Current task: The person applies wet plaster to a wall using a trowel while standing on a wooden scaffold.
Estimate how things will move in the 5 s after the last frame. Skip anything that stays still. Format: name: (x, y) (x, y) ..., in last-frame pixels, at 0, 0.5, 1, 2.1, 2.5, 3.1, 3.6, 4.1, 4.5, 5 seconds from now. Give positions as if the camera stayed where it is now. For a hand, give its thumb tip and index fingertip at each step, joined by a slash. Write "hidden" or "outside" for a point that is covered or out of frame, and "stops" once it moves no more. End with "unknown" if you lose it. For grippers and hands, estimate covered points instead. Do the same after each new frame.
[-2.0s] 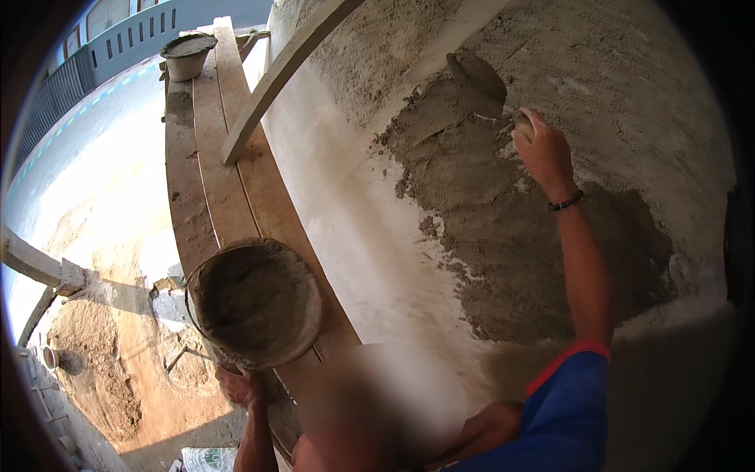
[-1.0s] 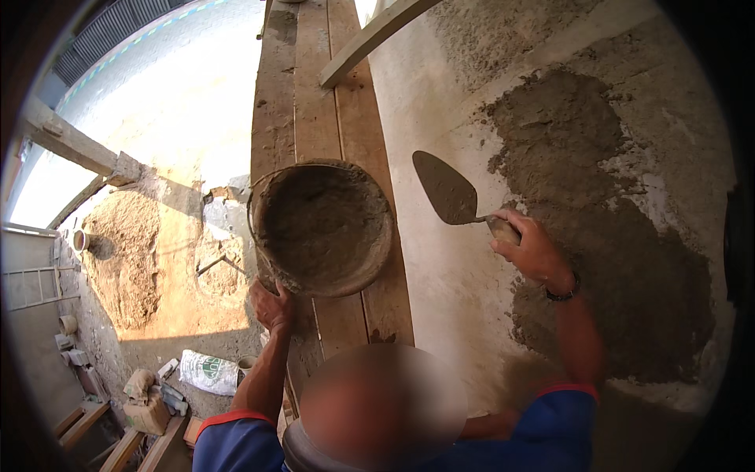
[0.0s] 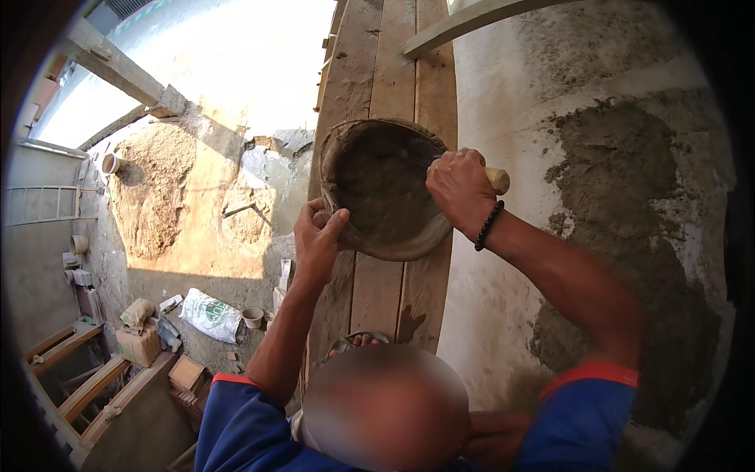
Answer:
pointed trowel with wooden handle: (429, 160) (415, 208) (411, 212) (712, 311) (592, 272) (429, 239) (417, 249) (554, 237) (693, 252) (531, 258)
mortar bucket with wire handle: (387, 189) (390, 188) (385, 189) (399, 189) (391, 187) (396, 236) (399, 240) (391, 229) (395, 232) (407, 235)
left hand: (343, 210)/(329, 201) (348, 210)/(340, 199) (342, 209)/(335, 200) (334, 205)/(328, 196) (346, 210)/(340, 188) (353, 265)/(351, 249) (355, 264)/(353, 248) (331, 254)/(337, 233) (332, 255)/(336, 233) (351, 256)/(352, 234)
right hand: (450, 178)/(452, 176) (429, 228)/(423, 217) (439, 242)/(448, 225) (699, 321)/(701, 315) (600, 313)/(602, 291) (451, 254)/(448, 247) (448, 280)/(448, 260) (568, 303)/(587, 265) (698, 271)/(700, 262) (560, 293)/(563, 264)

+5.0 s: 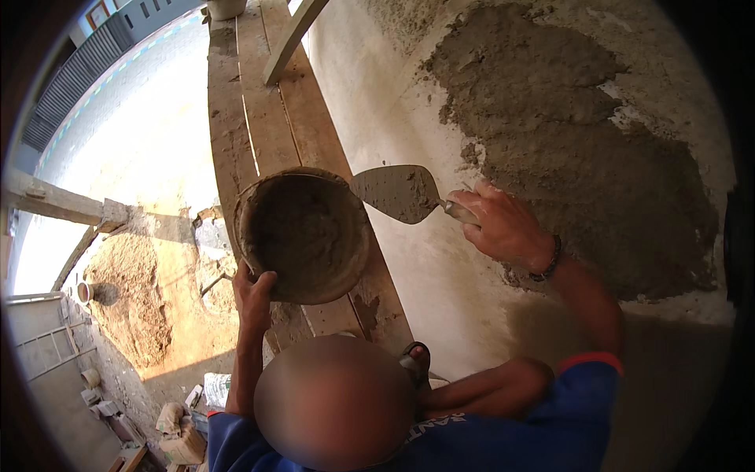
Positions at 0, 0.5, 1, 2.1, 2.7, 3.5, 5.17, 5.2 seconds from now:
pointed trowel with wooden handle: (418, 198) (351, 245) (339, 254) (637, 44) (504, 132) (635, 137) (343, 258) (343, 259)
mortar bucket with wire handle: (302, 236) (313, 240) (311, 244) (319, 235) (310, 235) (305, 231) (315, 240) (316, 240)
left hand: (270, 275)/(266, 258) (292, 277)/(283, 264) (289, 279)/(279, 259) (280, 279)/(275, 256) (278, 273)/(272, 252) (271, 270)/(266, 246) (291, 273)/(281, 257) (291, 274)/(282, 257)
right hand: (467, 215)/(457, 186) (385, 245)/(380, 238) (371, 276)/(365, 255) (628, 49)/(632, 50) (517, 159)/(525, 145) (638, 175)/(649, 159) (369, 268)/(362, 253) (367, 270)/(360, 253)

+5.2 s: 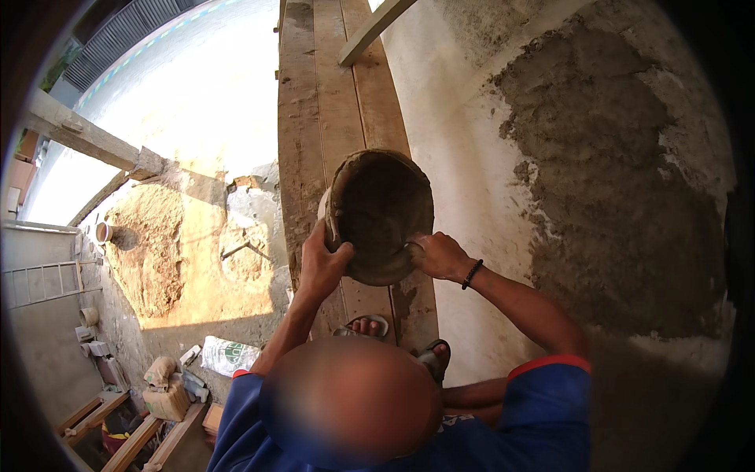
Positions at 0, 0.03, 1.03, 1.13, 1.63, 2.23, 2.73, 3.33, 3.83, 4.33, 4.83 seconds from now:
pointed trowel with wooden handle: (393, 243) (393, 244) (544, 187) (602, 183) (724, 245) (425, 220) (378, 242) (436, 203) (389, 243) (397, 223) (513, 187)
mortar bucket with wire handle: (377, 217) (378, 218) (344, 205) (340, 203) (355, 204) (370, 220) (365, 216) (369, 212) (375, 217) (370, 214) (362, 215)
left hand: (347, 244)/(339, 227) (347, 244)/(339, 227) (309, 230)/(299, 215) (308, 231)/(291, 214) (305, 223)/(284, 209) (326, 238)/(322, 209) (320, 229)/(320, 202) (324, 224)/(324, 197) (335, 229)/(330, 203) (327, 230)/(325, 201) (315, 229)/(313, 199)
right hand: (417, 258)/(412, 242) (415, 259)/(410, 242) (583, 271)/(597, 224) (632, 282)/(643, 231) (711, 264)/(713, 252) (439, 253)/(440, 236) (407, 249)/(405, 240) (457, 224)/(460, 221) (402, 260)/(407, 250) (420, 247)/(431, 238) (551, 225)/(541, 201)

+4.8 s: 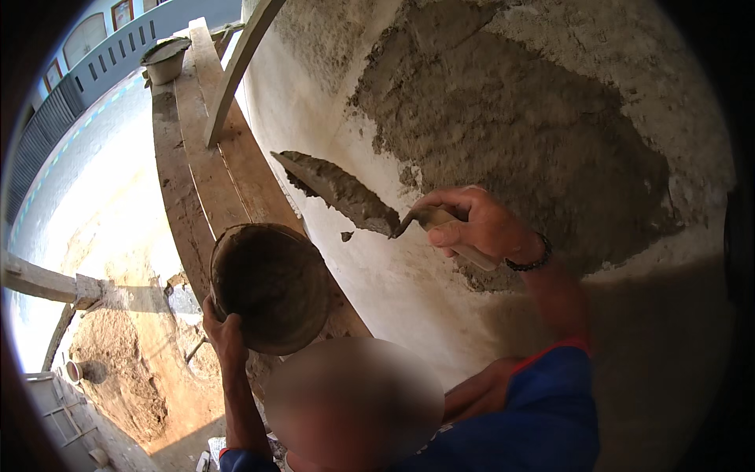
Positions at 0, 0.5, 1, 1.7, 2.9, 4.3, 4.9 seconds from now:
pointed trowel with wooden handle: (377, 215) (478, 179) (322, 267) (318, 309) (378, 8) outside (559, 57)
mortar bucket with wire handle: (270, 288) (279, 284) (284, 291) (288, 290) (275, 285) stops
left hand: (234, 317)/(223, 290) (241, 315)/(231, 287) (264, 319)/(248, 292) (267, 319)/(250, 292) (238, 317)/(228, 294) stops
right hand: (430, 234)/(415, 213) (494, 204)/(488, 187) (346, 262)/(344, 259) (342, 321)/(332, 304) (436, 35)/(421, 35) outside (561, 80)/(561, 69)

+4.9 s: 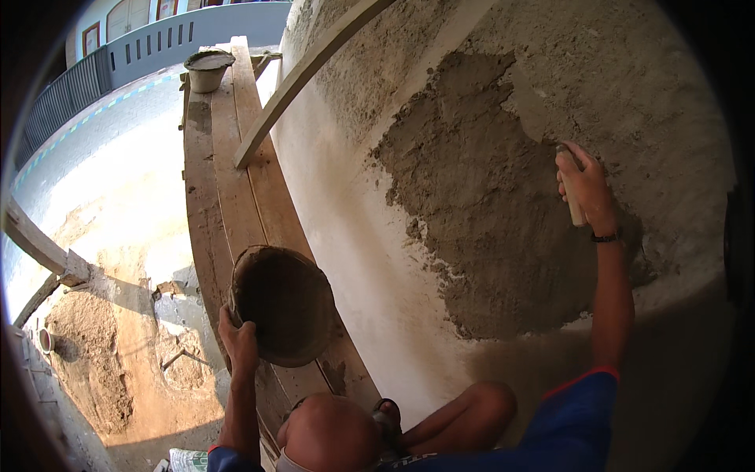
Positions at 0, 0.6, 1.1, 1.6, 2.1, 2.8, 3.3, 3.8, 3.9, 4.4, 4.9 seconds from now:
pointed trowel with wooden handle: (552, 139) (439, 150) (491, 166) (538, 179) (414, 196) (337, 286) (327, 341) (342, 317) (351, 307) (473, 222) (621, 168)
mortar bucket with wire handle: (282, 306) (290, 305) (282, 307) (283, 305) (275, 305) (293, 309) (312, 316) (322, 305) (326, 300) (298, 301) (303, 291)
left hand: (245, 327)/(239, 304) (255, 326)/(247, 303) (248, 329)/(240, 306) (248, 327)/(240, 305) (243, 330)/(235, 306) (267, 330)/(257, 303) (286, 335)/(277, 301) (286, 331)/(273, 293) (284, 328)/(271, 288) (252, 324)/(239, 279) (260, 306)/(253, 264)
right hand: (551, 159)/(553, 148) (444, 164)/(450, 159) (496, 179)/(500, 173) (548, 207)/(558, 183) (456, 224)/(449, 202) (366, 295)/(354, 286) (345, 348)/(333, 334) (376, 335)/(370, 317) (385, 329)/(381, 309) (538, 280)/(533, 226) (623, 192)/(627, 181)

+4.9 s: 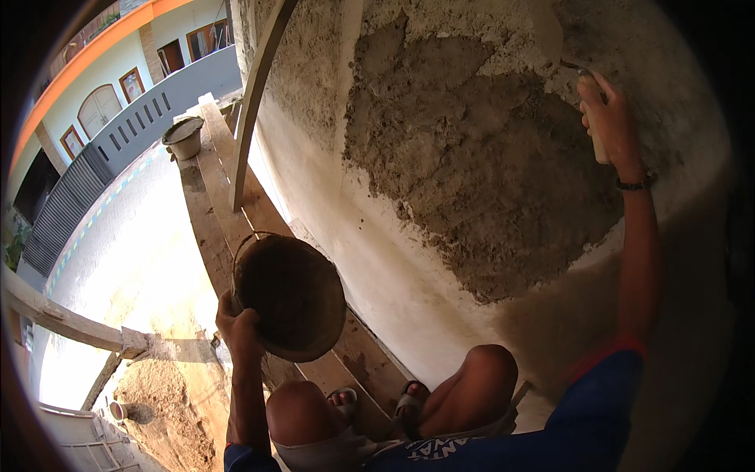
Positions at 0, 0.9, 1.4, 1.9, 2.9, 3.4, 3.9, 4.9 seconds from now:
pointed trowel with wooden handle: (564, 64) (410, 290) (388, 282) (369, 209) (456, 191) (375, 257) (407, 266) (382, 257)
mortar bucket with wire handle: (288, 297) (377, 275) (368, 266) (341, 259) (350, 264) (349, 274) (368, 280) (349, 260)
left hand: (254, 317)/(244, 286) (343, 269)/(339, 234) (328, 267)/(318, 235) (295, 265)/(284, 235) (314, 270)/(306, 242) (311, 276)/(308, 242) (341, 280)/(339, 244) (312, 263)/(305, 235)
right hand: (576, 89)/(583, 75) (434, 293)/(426, 286) (413, 295)/(409, 274) (424, 243)/(421, 203) (493, 213)/(484, 194) (408, 272)/(391, 257) (433, 272)/(422, 261) (409, 281)/(409, 260)

